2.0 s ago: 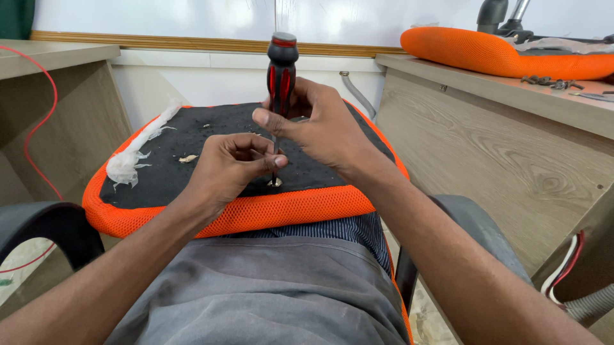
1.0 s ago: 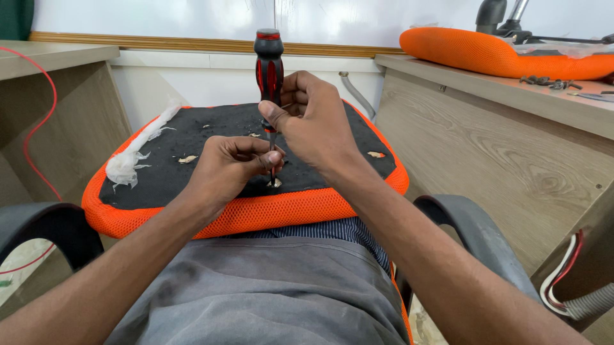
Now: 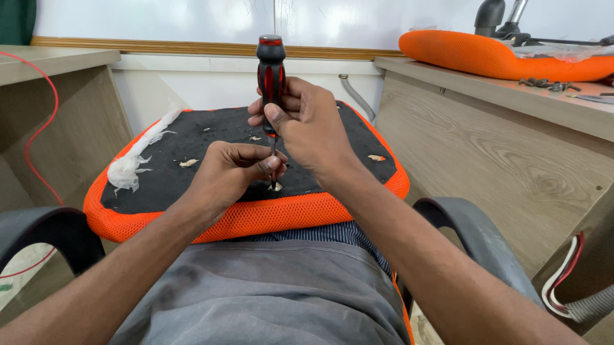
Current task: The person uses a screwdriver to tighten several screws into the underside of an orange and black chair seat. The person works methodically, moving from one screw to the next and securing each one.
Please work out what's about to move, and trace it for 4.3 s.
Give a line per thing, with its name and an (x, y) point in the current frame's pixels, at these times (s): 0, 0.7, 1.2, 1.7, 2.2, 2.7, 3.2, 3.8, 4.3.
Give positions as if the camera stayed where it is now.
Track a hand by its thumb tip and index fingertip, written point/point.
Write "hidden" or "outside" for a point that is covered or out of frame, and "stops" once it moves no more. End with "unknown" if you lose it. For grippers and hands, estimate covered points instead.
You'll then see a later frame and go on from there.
red and black screwdriver: (272, 102) (276, 102) (332, 101) (330, 138) (349, 117) (380, 109) (379, 121) (382, 154) (367, 138)
silver screw: hidden hidden hidden (218, 160) (218, 161) (218, 168) (201, 164) (165, 149) (196, 149)
left hand: (276, 161)/(285, 163) (266, 148)/(278, 147) (224, 169)/(219, 157) (207, 163)/(208, 164) (213, 157)/(213, 159) (210, 166)/(211, 164) (194, 161)/(193, 161) (159, 147)/(159, 144) (202, 152)/(191, 145)
right hand: (265, 105)/(256, 91) (269, 102)/(269, 84) (320, 109)/(341, 90) (336, 138)/(342, 127) (353, 124)/(357, 137) (368, 125)/(376, 131) (365, 134)/(379, 133) (349, 155)/(374, 170) (346, 147)/(367, 161)

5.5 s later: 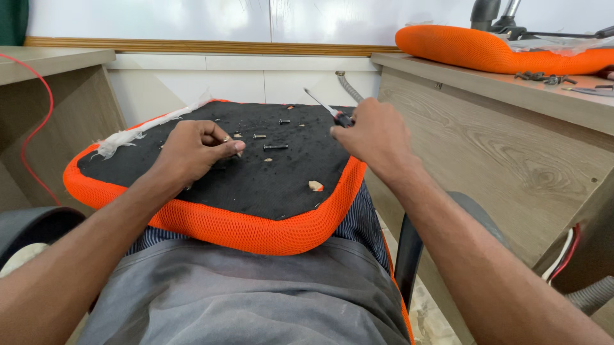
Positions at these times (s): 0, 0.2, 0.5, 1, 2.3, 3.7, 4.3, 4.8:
red and black screwdriver: (342, 119) (312, 120) (311, 129) (311, 131) (332, 93) (329, 89) (311, 78) (309, 78)
silver screw: (237, 152) (259, 153) (269, 157) stops
left hand: (241, 146)/(229, 150) (260, 150)/(259, 140) (272, 158)/(274, 142) (274, 158)/(269, 139) (272, 156)/(269, 150) (269, 158)/(269, 134) (275, 157)/(270, 140) (276, 159)/(271, 141)
right hand: (337, 130)/(355, 139) (300, 123)/(307, 139) (299, 137)/(305, 151) (299, 140)/(307, 154) (325, 73)/(341, 76) (322, 67)/(339, 62) (307, 45)/(328, 51) (304, 45)/(324, 49)

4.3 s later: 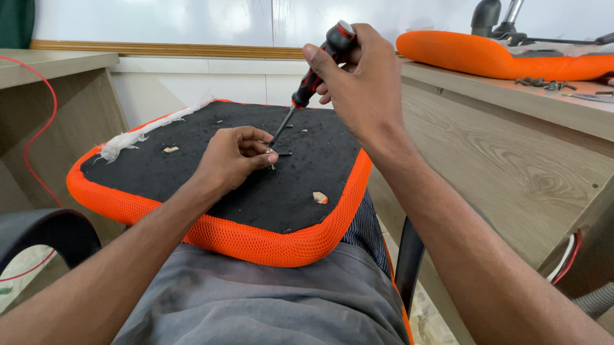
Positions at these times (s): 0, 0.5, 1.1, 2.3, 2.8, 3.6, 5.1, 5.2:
red and black screwdriver: (312, 80) (309, 80) (297, 72) (275, 62) (271, 62) (275, 66) (264, 62) (263, 63)
left hand: (275, 159)/(270, 142) (276, 161)/(271, 143) (277, 160)/(273, 144) (274, 129)/(273, 129) (276, 127)/(278, 133) (277, 129)/(272, 132) stops
right hand: (308, 48)/(328, 54) (305, 48)/(324, 52) (284, 46)/(314, 54) (266, 68)/(264, 64) (261, 75)/(271, 62) (266, 77)/(273, 79) (263, 75)/(263, 64) (261, 75)/(264, 63)

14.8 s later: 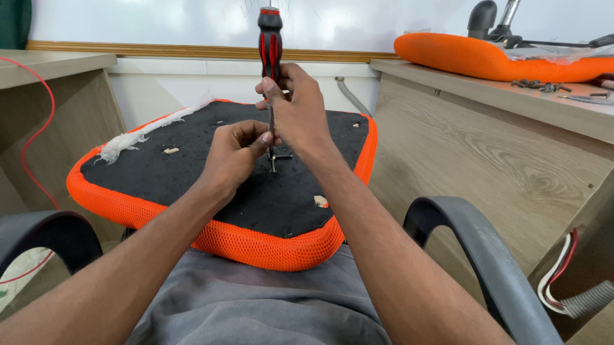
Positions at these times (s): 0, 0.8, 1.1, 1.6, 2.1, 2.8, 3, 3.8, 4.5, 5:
right hand: (264, 78)/(265, 73) (261, 86)/(269, 72) (261, 79)/(262, 67) (256, 84)/(273, 73) (259, 89)/(272, 81) (255, 91)/(274, 77) (260, 89)/(255, 70) (271, 94)/(269, 77) (273, 91)/(268, 75) (262, 93)/(269, 86)

